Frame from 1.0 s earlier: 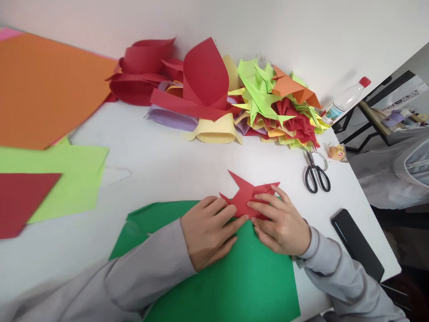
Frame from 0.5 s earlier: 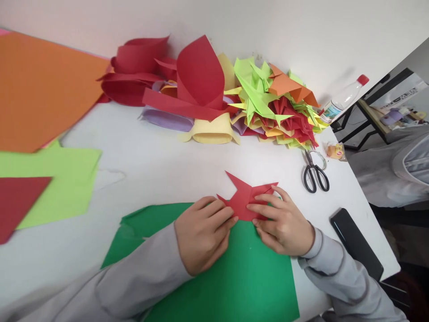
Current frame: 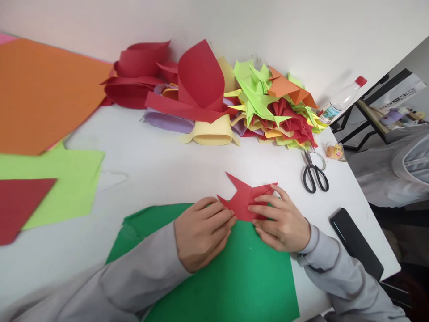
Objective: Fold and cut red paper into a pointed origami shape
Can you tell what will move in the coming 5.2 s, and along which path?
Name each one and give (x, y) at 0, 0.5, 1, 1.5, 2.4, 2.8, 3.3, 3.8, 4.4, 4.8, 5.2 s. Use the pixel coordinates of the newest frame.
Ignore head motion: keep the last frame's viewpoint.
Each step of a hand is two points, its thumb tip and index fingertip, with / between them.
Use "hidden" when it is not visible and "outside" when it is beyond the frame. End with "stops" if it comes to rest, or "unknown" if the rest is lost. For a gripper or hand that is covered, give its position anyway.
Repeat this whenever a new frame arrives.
red pointed origami figure: (244, 200) (243, 197) (243, 201) (248, 201) (243, 203) (235, 201) (238, 202) (245, 202) stops
left hand: (232, 226)/(239, 221) (239, 221)/(239, 224) (238, 236)/(242, 233) (229, 222)/(234, 223) (235, 231)/(236, 233) (239, 235)/(243, 234) (236, 235)/(242, 231) (230, 223)/(234, 225) (230, 220)/(232, 223) (227, 209)/(233, 192) (227, 210)/(232, 183)
right hand: (254, 227)/(254, 228) (248, 220)/(247, 220) (247, 230)/(246, 232) (253, 224)/(255, 230) (252, 230)/(253, 238) (248, 227)/(249, 235) (249, 229)/(252, 237) (256, 221)/(259, 231) (253, 221)/(255, 231) (252, 226)/(247, 221) (254, 221)/(246, 214)

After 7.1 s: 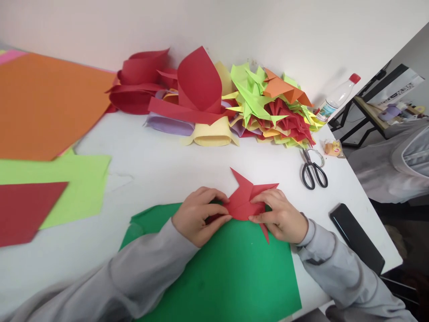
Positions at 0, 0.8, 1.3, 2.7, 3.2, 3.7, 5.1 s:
left hand: (228, 212)/(228, 217) (227, 206)/(222, 215) (227, 207)/(222, 214) (225, 207)/(223, 214) (222, 209)/(224, 210) (222, 208)/(224, 211) (242, 244)/(241, 222)
right hand: (260, 217)/(250, 221) (263, 223)/(253, 227) (248, 220)/(246, 221) (257, 224)/(248, 229) (256, 226)/(249, 231) (255, 230)/(253, 234) (261, 230)/(249, 235)

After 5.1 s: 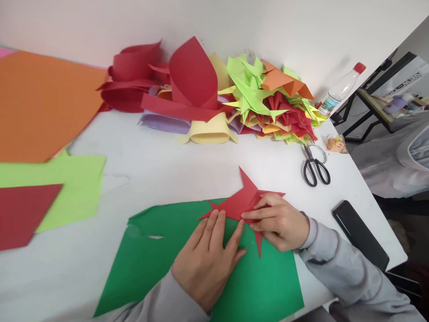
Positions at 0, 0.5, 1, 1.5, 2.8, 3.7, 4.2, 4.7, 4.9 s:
left hand: (242, 244)/(241, 221) (244, 249)/(247, 222) (246, 256)/(249, 224) (249, 254)/(240, 232) (240, 245)/(233, 218) (230, 224)/(228, 223) (237, 227)/(241, 225) (238, 232)/(245, 225) (240, 235)/(247, 229)
right hand: (262, 229)/(250, 234) (267, 223)/(256, 231) (260, 221)/(248, 227) (238, 244)/(233, 220) (249, 236)/(248, 229) (254, 234)/(250, 231) (257, 222)/(247, 221) (251, 225)/(247, 226) (249, 228)/(247, 229)

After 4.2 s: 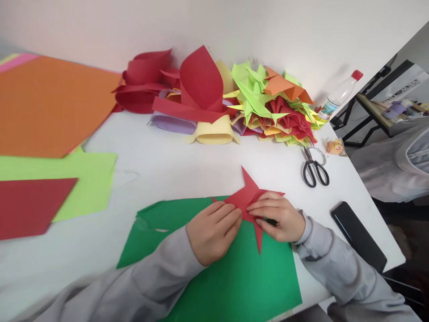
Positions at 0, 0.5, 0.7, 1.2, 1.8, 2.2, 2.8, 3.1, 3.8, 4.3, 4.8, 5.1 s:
red pointed origami figure: (246, 201) (246, 200) (246, 201) (246, 201) (252, 201) (253, 199) (252, 199) (253, 199) (255, 198) (247, 205) (249, 210) (244, 227)
left hand: (238, 223)/(242, 222) (239, 228)/(246, 222) (241, 230)/(248, 226) (237, 235)/(246, 228) (226, 224)/(237, 219) (223, 214)/(232, 212) (222, 214)/(231, 212) (222, 213)/(232, 210) (228, 214)/(236, 214) (234, 230)/(241, 226) (223, 217)/(234, 213) (220, 209)/(232, 208)
right hand: (258, 219)/(248, 218) (252, 222)/(247, 222) (249, 224)/(248, 226) (252, 233)/(248, 232) (256, 225)/(256, 228) (258, 222)/(259, 226) (258, 222)/(260, 227) (257, 220)/(259, 226) (256, 222)/(257, 226) (251, 233)/(255, 238) (244, 237)/(253, 240) (266, 224)/(262, 220)

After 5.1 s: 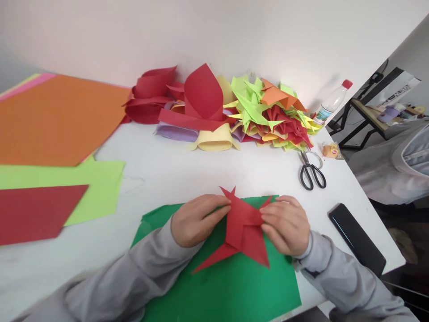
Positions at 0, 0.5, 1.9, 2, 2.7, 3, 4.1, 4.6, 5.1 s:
red pointed origami figure: (243, 228) (237, 252) (234, 213) (234, 213) (228, 208) (228, 209) stops
left hand: (221, 212)/(232, 211) (229, 220)/(241, 228) (242, 224)/(235, 216) (239, 222)/(234, 216) (223, 217)/(231, 215) (222, 217)/(232, 213) (231, 233)/(238, 232) (232, 233)/(237, 234) (236, 233)/(239, 233)
right hand: (264, 224)/(260, 221) (253, 220)/(251, 193) (255, 221)/(252, 213) (257, 219)/(254, 213) (261, 215)/(250, 215) (255, 221)/(248, 219) (253, 230)/(243, 229) (262, 227)/(269, 234) (253, 241)/(253, 234)

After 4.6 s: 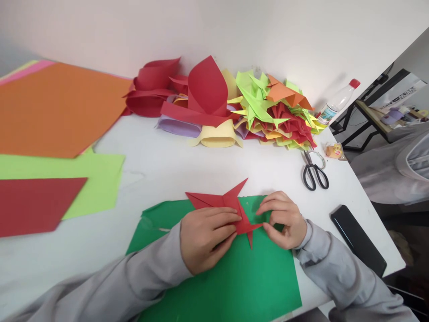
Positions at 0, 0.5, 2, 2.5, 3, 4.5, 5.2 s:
red pointed origami figure: (231, 209) (231, 209) (241, 217) stops
left hand: (234, 231)/(239, 233) (238, 231)/(240, 232) (226, 252)/(248, 242) (228, 253)/(251, 243) (226, 251)/(247, 246) (225, 253)/(245, 244) (233, 259)/(249, 243)
right hand: (265, 227)/(271, 234) (255, 240)/(254, 234) (255, 212)/(259, 194) (249, 222)/(255, 197) (247, 218)/(252, 201) (251, 218)/(254, 193) (250, 227)/(252, 193)

